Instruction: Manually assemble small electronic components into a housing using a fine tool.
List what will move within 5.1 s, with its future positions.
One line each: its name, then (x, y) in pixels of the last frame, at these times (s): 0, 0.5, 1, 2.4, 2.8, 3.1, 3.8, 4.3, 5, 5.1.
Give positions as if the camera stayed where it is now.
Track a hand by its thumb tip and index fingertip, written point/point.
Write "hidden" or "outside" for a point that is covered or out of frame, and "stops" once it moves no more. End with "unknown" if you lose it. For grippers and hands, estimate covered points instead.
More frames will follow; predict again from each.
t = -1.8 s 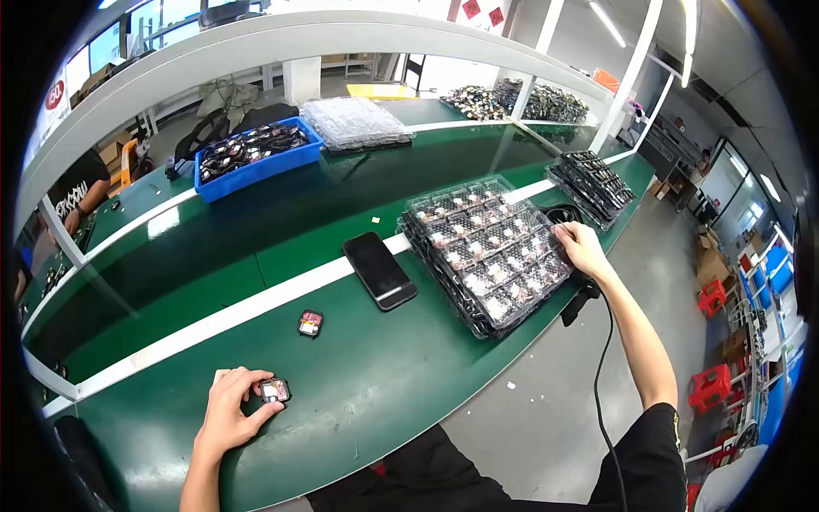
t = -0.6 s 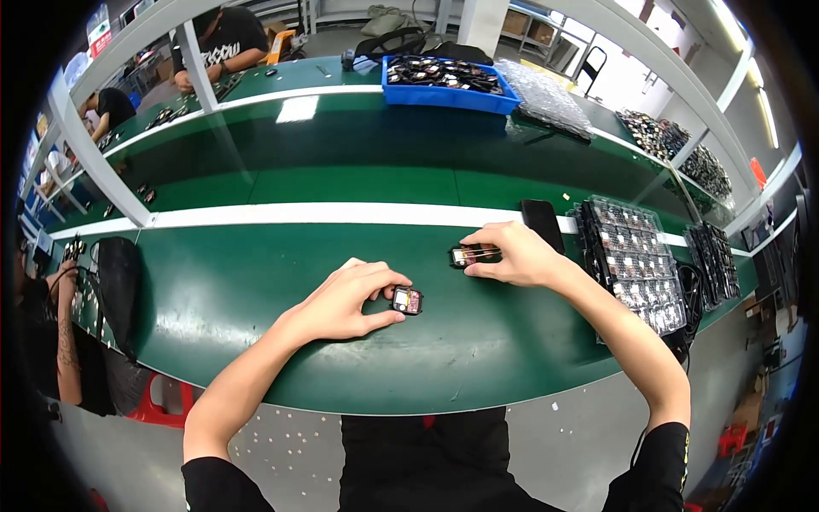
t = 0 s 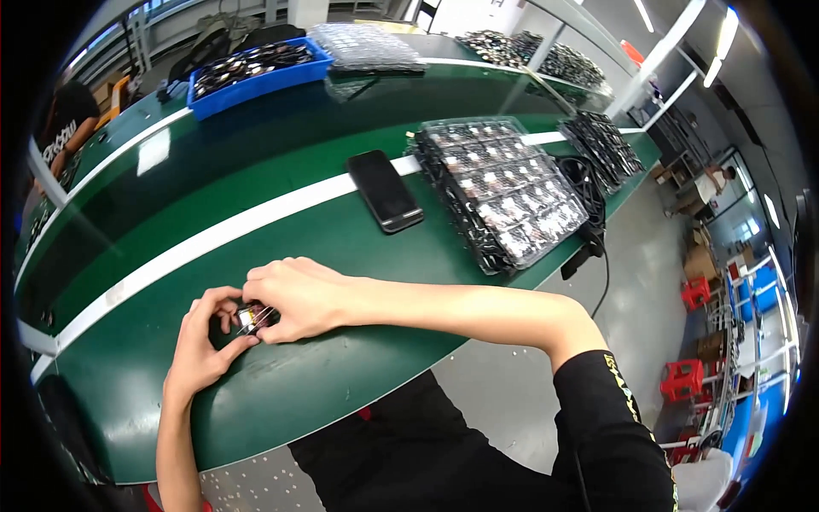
metal tweezers: (261, 317) (453, 146) (533, 166) (520, 239) (451, 245) (397, 250) (281, 262) (283, 267) stops
black smartwatch housing with red circuit board: (251, 320) (428, 147) (522, 164) (522, 175) stops
black smartwatch housing with red circuit board: (255, 314) (432, 138) (526, 161) (528, 127) hidden hidden hidden hidden hidden hidden
black smartwatch housing with red circuit board: hidden hidden hidden hidden (37, 321) (37, 321) (37, 321) (46, 293) (59, 262) (63, 260)
left hand: (255, 344)/(239, 297) (253, 349)/(244, 308) (259, 343)/(253, 315) (261, 338)/(256, 313) (275, 337)/(270, 312) (272, 326)/(268, 307) (100, 281)/(73, 280) (83, 272)/(69, 285) (95, 259)/(87, 259) (97, 260)/(92, 257)
right hand: (267, 331)/(267, 306) (432, 167)/(444, 149) (514, 175)/(529, 172) (499, 250)/(520, 245) (610, 302)/(598, 318) (507, 357)/(502, 359) (276, 270)/(282, 263) (274, 276)/(276, 263) (277, 275)/(283, 268) (276, 277)/(283, 271)

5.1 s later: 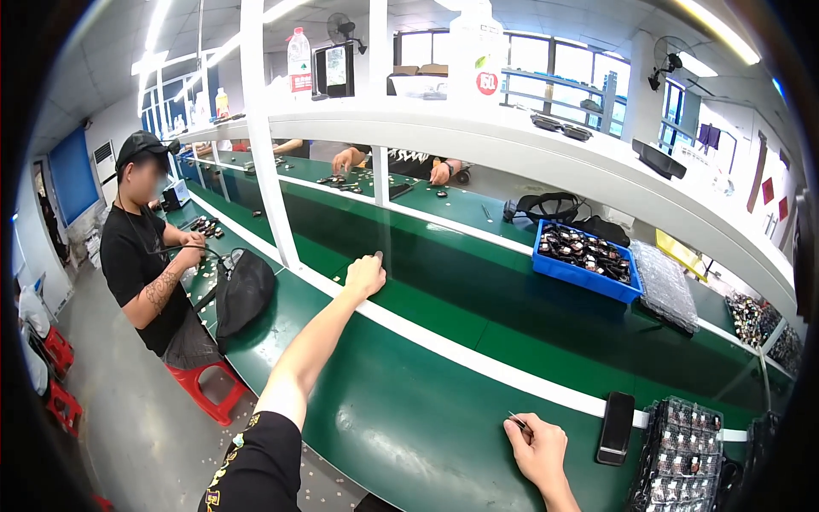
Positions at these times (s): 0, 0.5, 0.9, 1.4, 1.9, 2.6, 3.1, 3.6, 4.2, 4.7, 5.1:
metal tweezers: (521, 425) (528, 422) (540, 415) (533, 421) (538, 421) (510, 449) stops
black smartwatch housing with red circuit board: (379, 256) (475, 354) (491, 411) (494, 413) (485, 417) (482, 436) (484, 433) (482, 434) (477, 439) stops
left hand: (380, 268)/(377, 261) (459, 351)/(461, 340) (479, 419)/(493, 400) (484, 436)/(501, 410) (453, 438)/(483, 412) (464, 451)/(489, 428) (466, 448)/(488, 421) (464, 448)/(484, 425) (460, 450)/(480, 429) stops
right hand: (509, 424)/(515, 423) (516, 419)/(518, 422) (528, 412)/(527, 416) (521, 422)/(527, 413) (532, 423)/(531, 410) (506, 449)/(505, 447) (506, 447)/(507, 441) (503, 446)/(504, 436) (504, 450)/(502, 441) stops

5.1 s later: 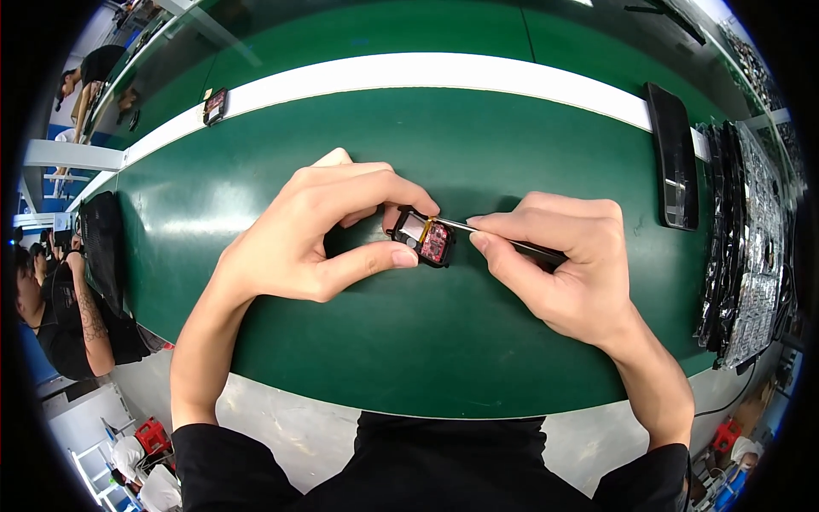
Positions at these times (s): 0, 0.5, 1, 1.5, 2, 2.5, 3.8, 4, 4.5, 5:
metal tweezers: (500, 239) (505, 235) (489, 240) (486, 239) (498, 237) (498, 241) (492, 252) (492, 253) (496, 251) (501, 209)
left hand: (405, 273)/(425, 212) (403, 268)/(425, 206) (406, 266)/(428, 204) (399, 263)/(423, 202) (396, 261)/(426, 201) (399, 261)/(426, 205) (400, 272)/(417, 220) (400, 270)/(417, 219) (401, 269)/(422, 220) (412, 263)/(439, 201)
right hand: (490, 237)/(482, 228) (494, 237)/(489, 229) (491, 244)/(489, 228) (489, 240)/(485, 228) (490, 235)/(485, 225) (493, 240)/(489, 235) (485, 253)/(482, 248) (485, 254)/(481, 247) (488, 253)/(479, 242) (483, 217)/(486, 197)

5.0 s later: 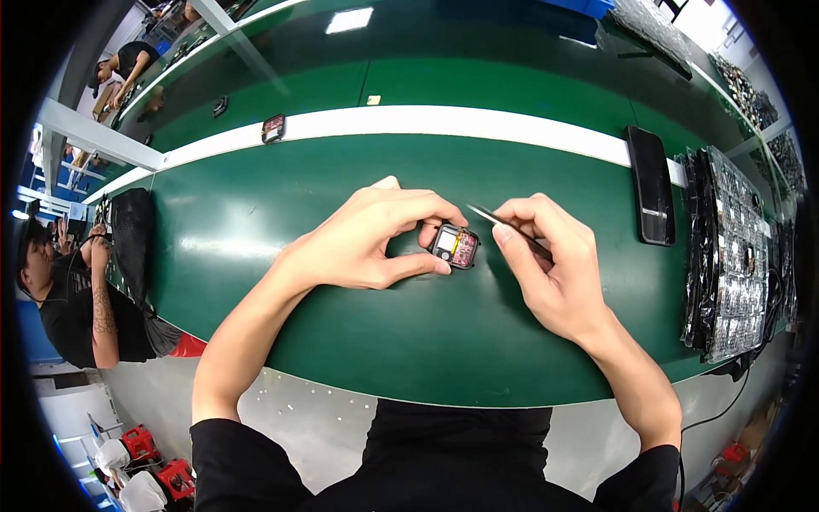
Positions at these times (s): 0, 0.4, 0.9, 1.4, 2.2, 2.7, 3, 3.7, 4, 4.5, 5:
metal tweezers: (511, 232) (492, 259) (585, 269) (773, 229) (573, 183) (519, 235) (509, 248) (509, 247) (500, 246) (502, 248) (500, 253)
black smartwatch housing with red circuit board: (454, 246) (471, 252) (573, 262) (764, 229) hidden hidden hidden hidden hidden hidden hidden
black smartwatch housing with red circuit board: (273, 128) (273, 128) (282, 128) (304, 133) (436, 233) (445, 234) (452, 240) (451, 238) (449, 236) (443, 242) (443, 247)
left hand: (439, 276)/(463, 226) (446, 283)/(476, 219) (305, 122)/(289, 97) (314, 132)/(318, 120) (435, 262)/(459, 203) (436, 272)/(451, 222) (444, 277)/(458, 220) (442, 274)/(449, 215) (445, 271)/(446, 217) (428, 278)/(447, 221) (434, 284)/(448, 229)
right hand: (497, 238)/(500, 222) (470, 276)/(478, 227) (561, 289)/(597, 245) (761, 230)/(769, 238) (564, 186)/(557, 160) (510, 236)/(504, 229) (502, 246)/(496, 235) (501, 249)/(495, 234) (496, 248)/(488, 228) (494, 248)/(486, 234) (495, 253)/(489, 246)

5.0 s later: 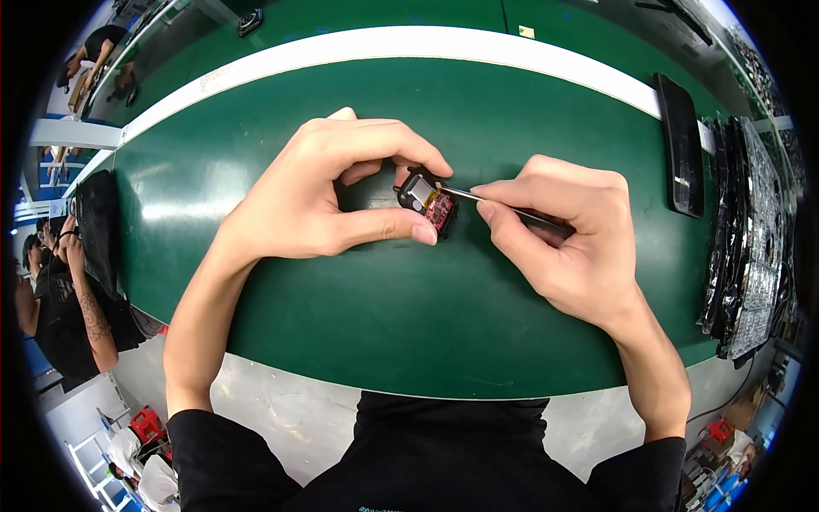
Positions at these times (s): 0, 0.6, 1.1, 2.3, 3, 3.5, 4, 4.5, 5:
metal tweezers: (504, 209) (504, 210) (505, 211) (517, 175) (492, 208) hidden (785, 250) (656, 150) (533, 184)
black smartwatch housing with red circuit board: (427, 201) (428, 204) (426, 207) (438, 198) (464, 208) hidden (777, 224) hidden hidden
black smartwatch housing with red circuit board: (250, 22) (250, 22) (250, 22) (250, 22) (250, 22) outside (376, 23) (479, 212) (463, 204)
left hand: (418, 247)/(434, 176) (417, 249)/(432, 183) (419, 251)/(433, 189) (428, 240)/(446, 174) (385, 113)/(390, 77) (333, 7)/outside (358, 2)/(355, 18) (454, 202)/(464, 154) (435, 244)/(456, 172)
right hand: (498, 208)/(490, 199) (496, 210)/(484, 196) (497, 212)/(481, 195) (507, 180)/(503, 162) (464, 242)/(482, 186) unknown

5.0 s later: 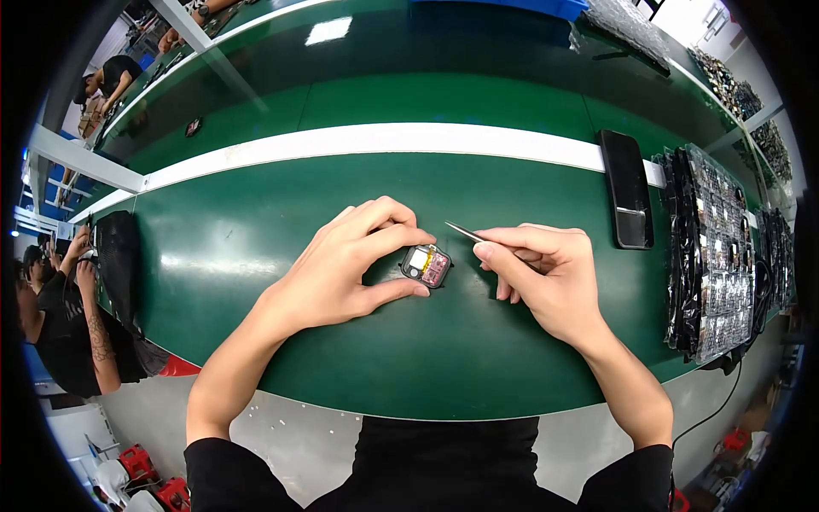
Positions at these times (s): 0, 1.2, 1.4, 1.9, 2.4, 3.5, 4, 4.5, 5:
metal tweezers: (489, 246) (483, 276) (480, 276) (482, 276) (481, 279) (482, 283) (480, 286) (485, 283) (477, 273)
black smartwatch housing with red circuit board: (426, 265) (434, 264) (433, 264) (427, 271) (426, 276) (423, 280) (425, 281) (426, 276) (421, 281)
left hand: (417, 297)/(430, 241) (422, 300)/(428, 246) (421, 298)/(428, 245) (412, 305)/(425, 245) (409, 310)/(424, 255) (411, 311)/(423, 265) (409, 309)/(419, 266) (411, 305)/(426, 256) (431, 308)/(442, 253)
right hand: (484, 251)/(474, 238) (478, 278)/(474, 262) (476, 280)/(472, 263) (474, 276)/(471, 266) (476, 280)/(470, 275) (474, 282)/(471, 279) (470, 287)/(462, 276) (476, 286)/(472, 278) (462, 288)/(463, 263)

